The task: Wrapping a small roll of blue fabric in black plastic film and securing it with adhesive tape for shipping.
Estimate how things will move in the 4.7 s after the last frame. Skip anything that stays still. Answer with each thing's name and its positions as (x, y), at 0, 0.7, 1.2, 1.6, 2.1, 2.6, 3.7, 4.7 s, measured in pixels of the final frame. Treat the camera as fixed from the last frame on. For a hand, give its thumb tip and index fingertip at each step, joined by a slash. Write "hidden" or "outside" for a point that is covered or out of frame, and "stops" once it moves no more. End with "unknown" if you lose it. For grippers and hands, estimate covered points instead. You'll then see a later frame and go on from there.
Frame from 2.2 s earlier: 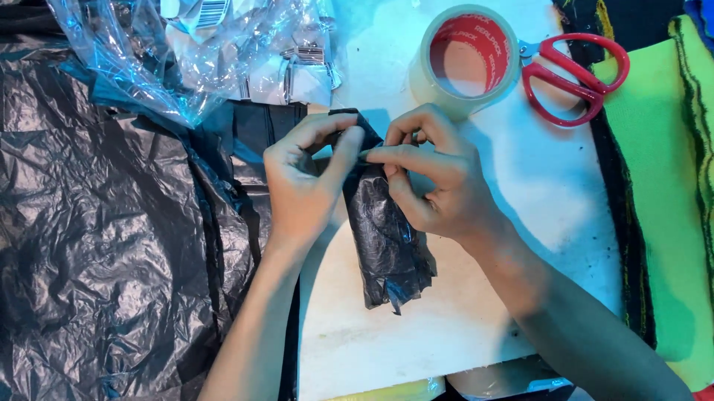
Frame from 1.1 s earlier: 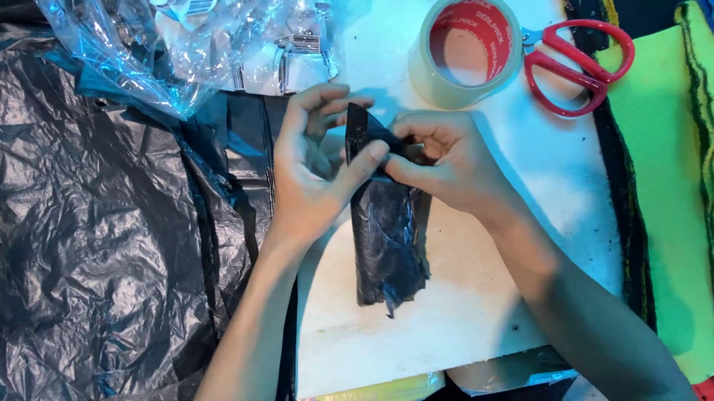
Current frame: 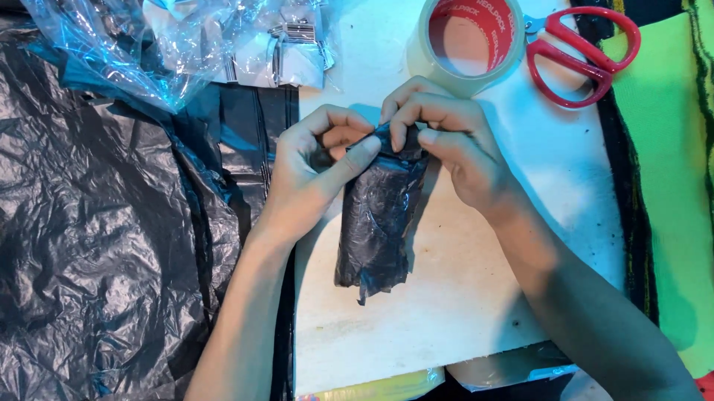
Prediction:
package wrapped in black plastic: (379, 212) (375, 187) (369, 183) (374, 181) (375, 181) (373, 185) (304, 116) (308, 125)
left hand: (372, 144)/(371, 129) (364, 129)/(372, 105) (354, 125)/(351, 115) (365, 143)/(351, 112) (367, 140)/(356, 108) (337, 116)/(307, 174) (256, 99)/(261, 89) (290, 119)/(331, 107)
right hand: (414, 136)/(398, 150) (402, 122)/(390, 105) (381, 138)/(368, 124) (380, 161)/(396, 98) (400, 121)/(417, 101) (375, 153)/(393, 112) (380, 197)/(372, 202) (371, 189)/(393, 198)

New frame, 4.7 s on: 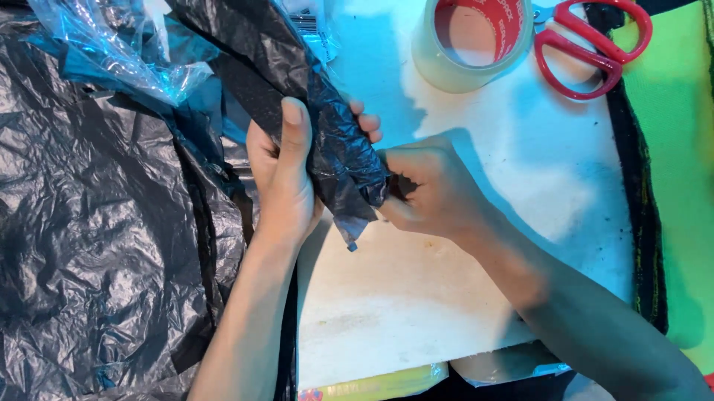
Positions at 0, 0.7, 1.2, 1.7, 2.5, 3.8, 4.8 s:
package wrapped in black plastic: (311, 117) (256, 97) (248, 95) (261, 106) (255, 100) (389, 134) (382, 202)
left hand: (293, 109)/(334, 98) (224, 93)/(286, 54) (229, 99)/(253, 50) (229, 92)/(258, 54) (240, 105)/(199, 53) (165, 142)/(326, 82) (361, 122)/(361, 113)
right hand: (375, 183)/(397, 192) (392, 167)/(405, 172) (399, 148)/(381, 155) (388, 168)/(386, 148) (363, 163)/(398, 178) (479, 62)/(518, 48) (384, 126)/(400, 111)

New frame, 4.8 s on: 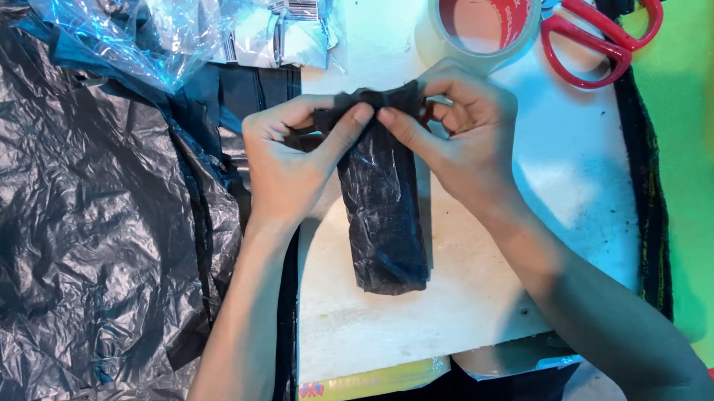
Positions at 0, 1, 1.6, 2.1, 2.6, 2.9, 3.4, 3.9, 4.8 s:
package wrapped in black plastic: (382, 194) (385, 201) (389, 189) (386, 189) (390, 197) (385, 199) (391, 199) (395, 189) (379, 172)
left hand: (360, 111)/(360, 102) (357, 116)/(342, 90) (366, 112)/(348, 108) (367, 110)/(365, 95) (381, 127)/(361, 87) (373, 121)/(317, 88) (357, 121)/(346, 87) (396, 144)/(372, 112) (330, 116)/(355, 133)
right hand: (384, 116)/(400, 100) (379, 128)/(381, 105) (387, 110)/(406, 97) (394, 104)/(401, 91) (397, 100)/(398, 92) (380, 119)/(381, 96) (384, 111)/(387, 88) (422, 101)/(422, 49) (397, 101)/(380, 106)

